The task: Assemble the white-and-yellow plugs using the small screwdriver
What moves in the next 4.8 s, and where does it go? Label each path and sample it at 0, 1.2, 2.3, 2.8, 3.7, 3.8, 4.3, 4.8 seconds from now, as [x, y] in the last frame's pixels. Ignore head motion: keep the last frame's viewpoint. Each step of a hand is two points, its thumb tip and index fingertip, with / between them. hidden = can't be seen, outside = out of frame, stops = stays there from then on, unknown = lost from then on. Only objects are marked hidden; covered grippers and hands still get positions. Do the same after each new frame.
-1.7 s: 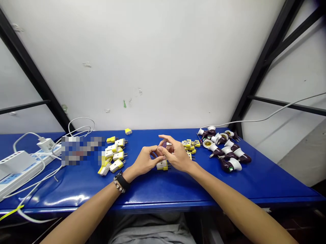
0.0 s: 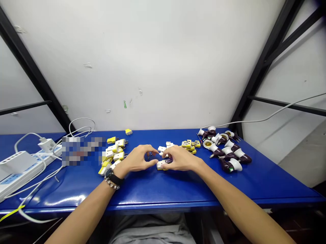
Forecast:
small purple-handled screwdriver: [168, 156] hidden [176, 141] [171, 148] [168, 149] [165, 150] stops
white-and-yellow plug: [162, 165] [186, 150] hidden hidden hidden hidden hidden hidden
left hand: [157, 161]/[159, 155] [129, 145]/[128, 139] [168, 171]/[169, 161] [165, 170]/[166, 161] [166, 158]/[164, 164] [166, 158]/[166, 163] [166, 157]/[167, 159] [168, 156]/[166, 158]
right hand: [162, 165]/[164, 161] [189, 157]/[190, 148] [172, 135]/[172, 143] [163, 144]/[165, 152] [161, 146]/[162, 146] [163, 144]/[159, 145] [164, 143]/[158, 145] [162, 145]/[158, 140]

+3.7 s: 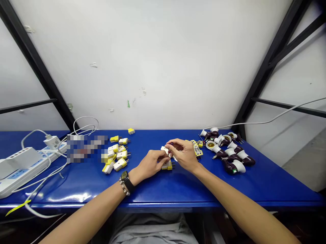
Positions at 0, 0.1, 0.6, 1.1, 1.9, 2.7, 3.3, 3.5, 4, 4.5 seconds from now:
small purple-handled screwdriver: [171, 149] [169, 150] [168, 149] [168, 150] [172, 147] [178, 140] [178, 147] [181, 144] [190, 135] [192, 132]
white-and-yellow plug: [167, 165] [167, 165] [167, 165] [167, 165] [166, 165] [166, 165] [175, 153] [189, 145] stops
white-and-yellow plug: [123, 141] [123, 141] [123, 141] [123, 141] [123, 141] [123, 141] [123, 141] [123, 141] [124, 141] [129, 137]
white plug cover: hidden hidden hidden hidden [165, 163] [152, 154] hidden hidden hidden hidden
left hand: [169, 158]/[166, 164] [169, 158]/[169, 163] [169, 157]/[170, 160] [171, 156]/[169, 158] [167, 169]/[169, 158] [154, 149]/[154, 152] [154, 143]/[155, 140] [138, 144]/[135, 138] [125, 143]/[124, 142] [129, 137]/[126, 139]
right hand: [165, 146]/[165, 146] [167, 144]/[163, 145] [168, 143]/[162, 145] [166, 144]/[161, 140] [170, 139]/[167, 138] [172, 138]/[170, 140] [172, 159]/[174, 152] [189, 147]/[190, 141] [184, 133]/[188, 143] [185, 128]/[184, 133]

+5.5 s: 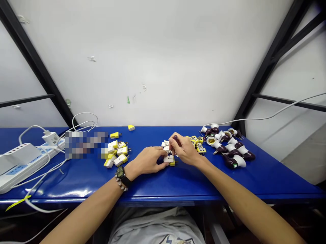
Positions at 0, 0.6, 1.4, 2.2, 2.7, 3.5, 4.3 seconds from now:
small purple-handled screwdriver: [175, 141] [172, 143] [170, 143] [170, 143] [173, 141] [173, 155] [175, 153]
left hand: [169, 163]/[167, 159] [169, 155]/[169, 159] [170, 154]/[172, 157] [173, 153]/[173, 153] [171, 156]/[172, 152] [153, 144]/[155, 144] [149, 143]/[149, 142]
right hand: [169, 139]/[171, 145] [166, 143]/[162, 141] [168, 138]/[164, 140] [169, 138]/[166, 140] [172, 134]/[168, 134] [168, 168]/[166, 161] [167, 166]/[171, 158]

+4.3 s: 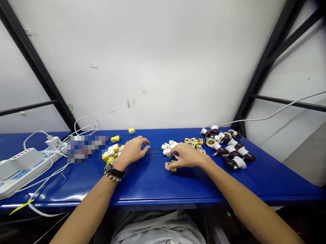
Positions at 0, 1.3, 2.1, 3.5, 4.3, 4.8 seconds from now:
small purple-handled screwdriver: [174, 155] [193, 129] [186, 136] [168, 148] stops
white-and-yellow plug: hidden hidden [139, 143] [168, 166] stops
left hand: [148, 146]/[149, 144] [124, 146]/[117, 145] [143, 146]/[143, 141] [169, 161]/[170, 164] [171, 157]/[169, 159] [171, 157]/[174, 154]
right hand: [167, 169]/[170, 160] [187, 125]/[187, 133] [182, 124]/[183, 132] [166, 142]/[163, 145] [165, 143]/[164, 143] [168, 141]/[161, 140]

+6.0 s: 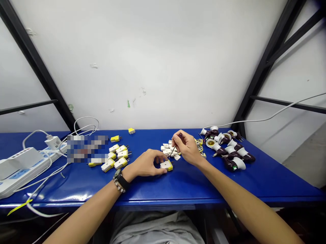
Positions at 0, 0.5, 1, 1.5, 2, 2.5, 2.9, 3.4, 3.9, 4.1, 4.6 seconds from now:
small purple-handled screwdriver: [176, 144] [178, 144] [171, 157] hidden hidden hidden hidden [190, 131] [188, 132] [188, 133] [176, 146]
white-and-yellow plug: [167, 165] [166, 166] [166, 165] [184, 137] [190, 144] hidden hidden hidden hidden hidden hidden
white-and-yellow plug: [131, 131] [131, 131] [131, 131] [131, 131] [131, 131] [131, 131] [131, 131] [143, 139] [159, 150] [168, 157] [171, 166]
white plug cover: [165, 164] [153, 155] [156, 148] [160, 154] [166, 151] [164, 153] [162, 154] hidden hidden hidden hidden
left hand: [166, 172]/[169, 163] [155, 152]/[156, 154] [156, 143]/[155, 147] [159, 150]/[160, 149] [167, 154]/[171, 148] [172, 162]/[177, 153] [155, 145]/[158, 136] [129, 137]/[136, 129] unknown
right hand: [172, 135]/[174, 141] [173, 135]/[175, 143] [166, 175]/[168, 162] [184, 142]/[186, 136] [188, 141]/[189, 138] [188, 146]/[186, 147] [184, 139]/[186, 142] [185, 128]/[184, 132] [189, 121]/[184, 130] [189, 121]/[185, 131] [167, 143]/[173, 153]

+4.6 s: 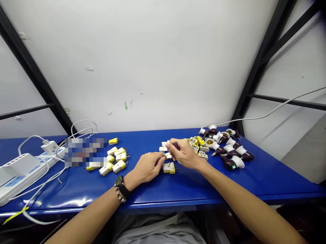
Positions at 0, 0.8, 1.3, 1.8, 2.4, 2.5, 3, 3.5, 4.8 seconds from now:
small purple-handled screwdriver: [174, 146] [170, 150] [169, 150] [170, 149] [168, 149] [168, 149] [169, 146] [173, 144] [171, 161]
white plug cover: hidden hidden hidden hidden hidden hidden hidden [168, 166] [160, 150]
left hand: [165, 159]/[166, 162] [169, 161]/[171, 165] [168, 163]/[168, 164] [169, 161]/[170, 162] [170, 161]/[172, 160] [169, 160]/[172, 161] [172, 161]/[168, 163] [169, 170]/[170, 159] [159, 148]/[160, 147]
right hand: [165, 144]/[172, 153] [166, 143]/[165, 147] [166, 143]/[165, 146] [165, 147]/[162, 145] [165, 146]/[161, 147] [166, 146]/[160, 146] [164, 148]/[161, 147] [171, 136]/[169, 138] [168, 179]/[172, 167]

